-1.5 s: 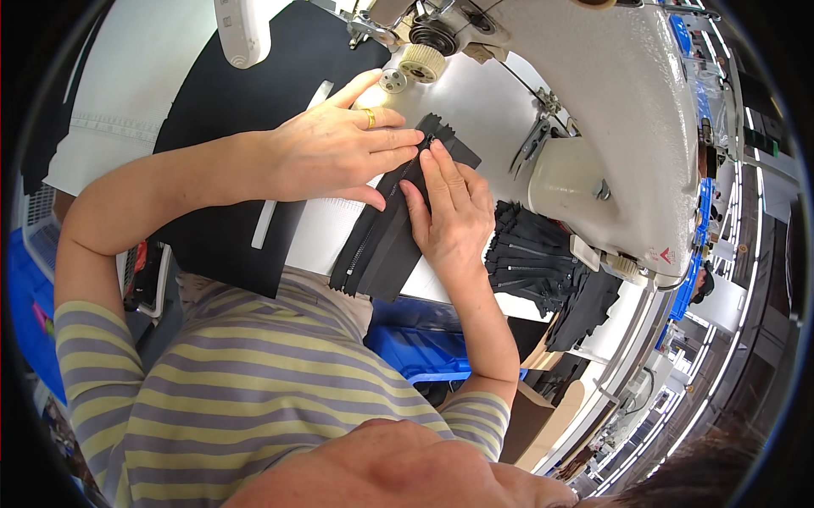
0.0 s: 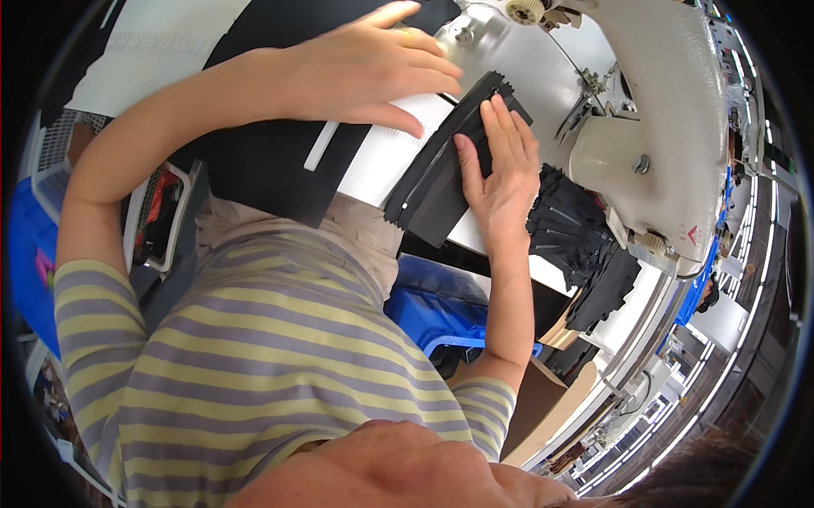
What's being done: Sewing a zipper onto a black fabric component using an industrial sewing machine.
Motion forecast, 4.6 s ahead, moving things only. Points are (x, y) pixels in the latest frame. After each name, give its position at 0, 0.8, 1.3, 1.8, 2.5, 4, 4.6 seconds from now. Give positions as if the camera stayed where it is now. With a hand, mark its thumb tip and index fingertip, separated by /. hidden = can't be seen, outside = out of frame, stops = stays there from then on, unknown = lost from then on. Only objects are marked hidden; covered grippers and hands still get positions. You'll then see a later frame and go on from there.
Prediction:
black fabric panel with slot: (282, 137) (282, 137) (282, 137) (282, 137) (306, 79) (310, 95) (309, 96)
black zipper with lining strip: (452, 163) (443, 164) (440, 162) (441, 165) (415, 156) (394, 162) (397, 171)
left hand: (402, 131)/(446, 87) (376, 153)/(420, 124) (416, 90)/(458, 86) (346, 163)/(390, 134) (293, 188)/(306, 159) (300, 202)/(310, 185) (292, 203)/(306, 189)
right hand: (459, 139)/(487, 106) (453, 138)/(483, 105) (451, 142)/(473, 105) (451, 148)/(480, 111) (422, 120)/(449, 79) (397, 105)/(404, 59) (403, 102)/(408, 58)

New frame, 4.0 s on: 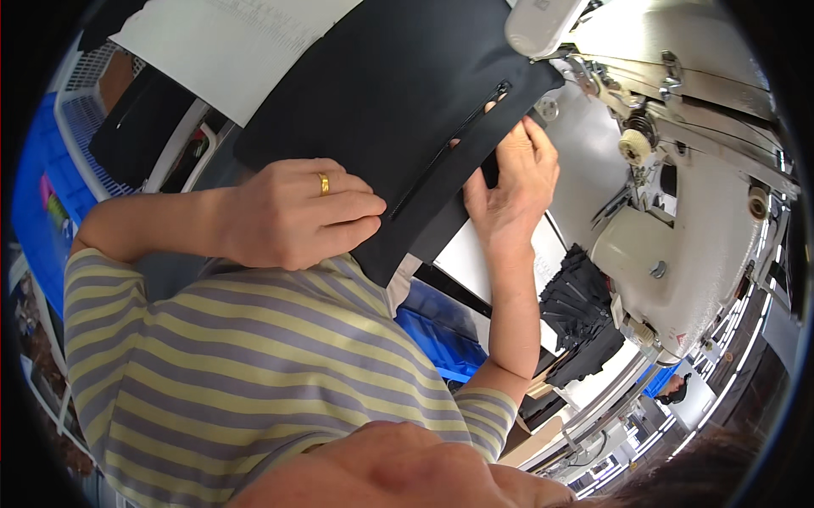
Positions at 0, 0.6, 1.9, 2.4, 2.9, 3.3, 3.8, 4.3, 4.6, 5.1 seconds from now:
black fabric panel with slot: (388, 121) (385, 121) (383, 151) (376, 139) (376, 135) (390, 125) (391, 130) (397, 125) (404, 111) (402, 114)
black zipper with lining strip: (448, 210) (447, 217) (441, 206) (442, 209) (440, 209) (452, 192) (457, 178) (462, 170) (471, 158) (476, 154)
left hand: (354, 230)/(370, 218) (344, 227)/(364, 220) (424, 122)/(462, 97) (449, 107)/(480, 90) (445, 120)/(481, 95) (459, 116)/(495, 93) (464, 119)/(489, 93) (464, 107)/(503, 84) (480, 102)/(516, 76) (474, 107)/(512, 73)
right hand: (463, 153)/(486, 113) (470, 151)/(490, 112) (463, 156)/(486, 114) (462, 154)/(484, 111) (460, 156)/(486, 115) (472, 150)/(499, 113) (488, 130)/(515, 98) (478, 126)/(520, 92) (494, 115)/(526, 81) (711, 364)/(711, 372)

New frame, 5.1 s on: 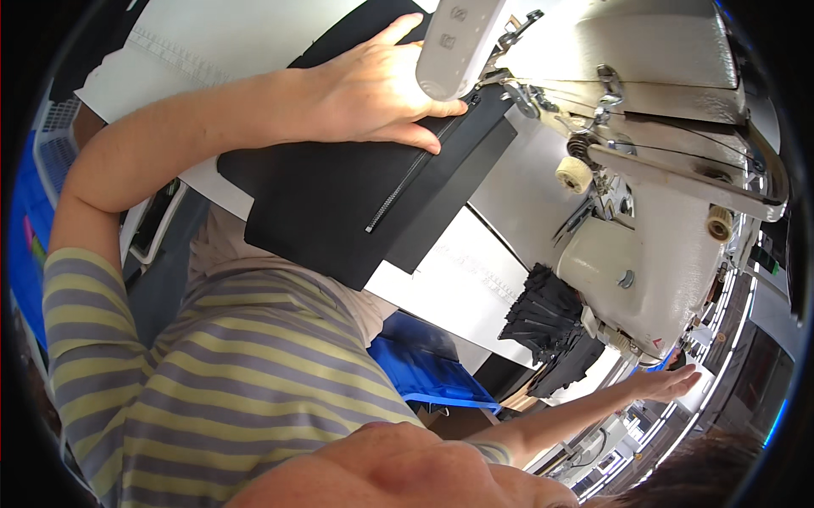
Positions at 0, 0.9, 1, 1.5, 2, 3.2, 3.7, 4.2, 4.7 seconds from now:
right hand: (697, 363)/(698, 370) (668, 363)/(668, 351) (669, 359)/(667, 347) (668, 363)/(669, 350) (675, 356)/(671, 347) (469, 122)/(504, 94) (461, 123)/(492, 91) (470, 131)/(476, 110) (471, 128)/(477, 107)

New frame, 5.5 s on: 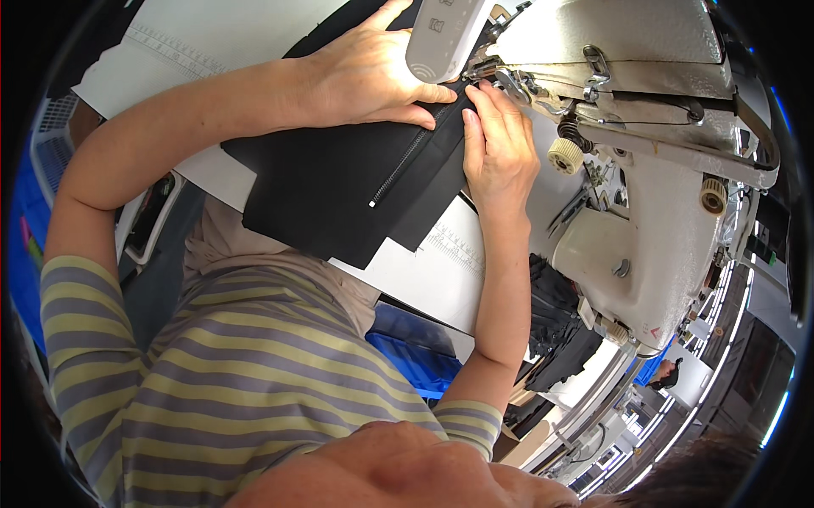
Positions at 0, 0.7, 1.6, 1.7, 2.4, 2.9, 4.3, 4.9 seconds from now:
black fabric panel with slot: (356, 137) (359, 133) (355, 108) (355, 108) (384, 207) hidden (355, 118) (355, 114)
black zipper with lining strip: (430, 168) (430, 166) (428, 170) (428, 170) (440, 186) (440, 188) (433, 173) (434, 172)
metal swing guide with yellow tape: (509, 86) (506, 102) stops
left hand: (420, 122)/(449, 91) (423, 117)/(451, 88) (326, 211)/(362, 183) (325, 195)/(363, 178) (436, 158)/(416, 150) (438, 151)/(418, 149) (331, 213)/(357, 200) (331, 215)/(362, 200)
right hand: (469, 110)/(474, 89) (473, 118)/(481, 84) (394, 250)/(399, 235) (408, 258)/(420, 245) (411, 211)/(411, 200) (384, 212)/(380, 195) (331, 248)/(348, 237) (332, 249)/(348, 235)

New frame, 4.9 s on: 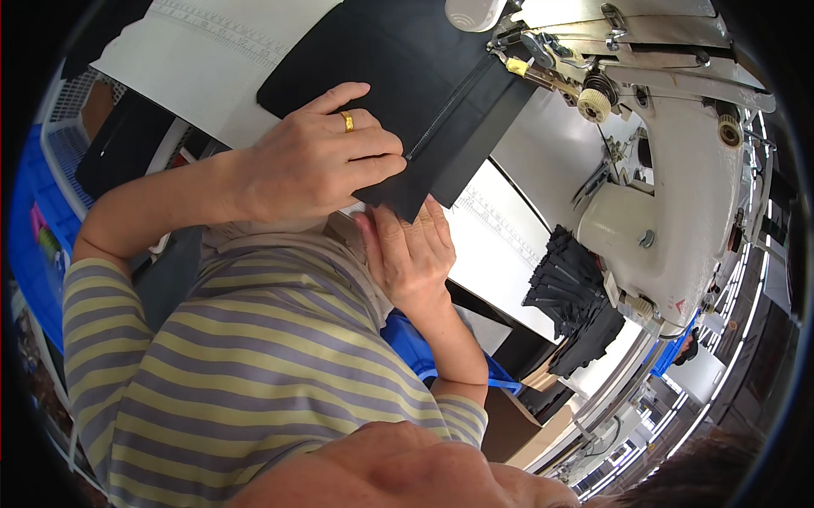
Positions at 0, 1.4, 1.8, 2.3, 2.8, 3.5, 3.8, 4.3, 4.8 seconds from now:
black fabric panel with slot: (384, 79) (388, 104) (389, 105) (388, 103) (385, 102) (389, 102) (391, 101) (401, 85) (413, 67)
black zipper with lining strip: (463, 135) (472, 119) (475, 116) (474, 116) (473, 116) (476, 110) (477, 110) (485, 94) (497, 87)
left hand: (360, 179)/(391, 162) (437, 89)/(461, 64) (438, 93)/(459, 68) (434, 93)/(462, 75) (431, 95)/(461, 76) (427, 96)/(455, 77) (428, 99)/(463, 72) (424, 94)/(465, 67) (432, 88)/(466, 63)
right hand: (359, 216)/(376, 199) (414, 190)/(408, 156) (415, 191)/(412, 157) (408, 191)/(410, 156) (408, 189)/(406, 154) (415, 185)/(415, 147) (418, 181)/(417, 143) (431, 159)/(432, 122) (443, 142)/(448, 105)

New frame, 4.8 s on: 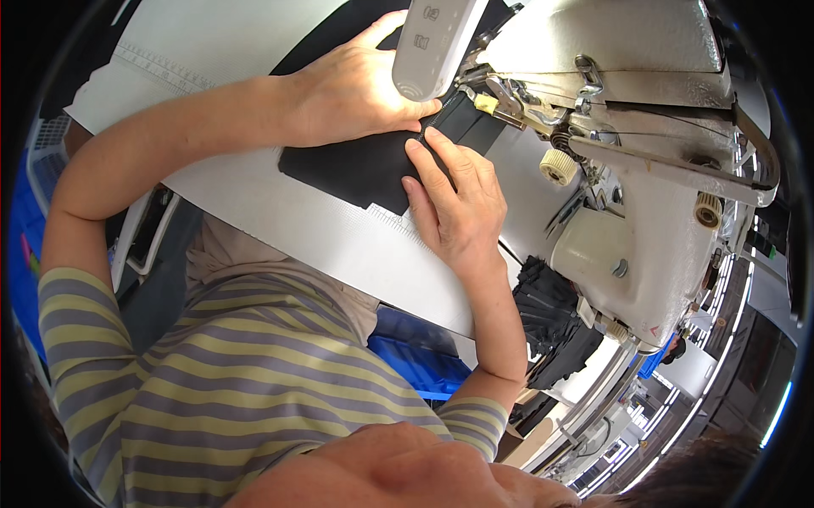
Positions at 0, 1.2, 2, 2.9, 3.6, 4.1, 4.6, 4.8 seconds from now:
black fabric panel with slot: (379, 108) (392, 60) (420, 44) (423, 48) (435, 44) (514, 121) (506, 112) (506, 113)
black zipper with lining strip: (466, 124) (437, 129) (439, 128) (443, 121) (448, 121) (488, 165) (481, 155) (483, 156)
left hand: (399, 128)/(433, 101) (413, 128)/(443, 99) (412, 136)/(443, 104) (412, 135)/(440, 100) (418, 120)/(445, 88) (407, 116)/(441, 87) (397, 102)/(423, 85) (427, 93)/(440, 82)
right hand: (411, 182)/(414, 148) (439, 142)/(443, 111) (448, 130)/(448, 112) (453, 140)/(457, 111) (452, 126)/(461, 102) (419, 206)/(441, 173) (666, 343)/(664, 329) (656, 347)/(657, 328)

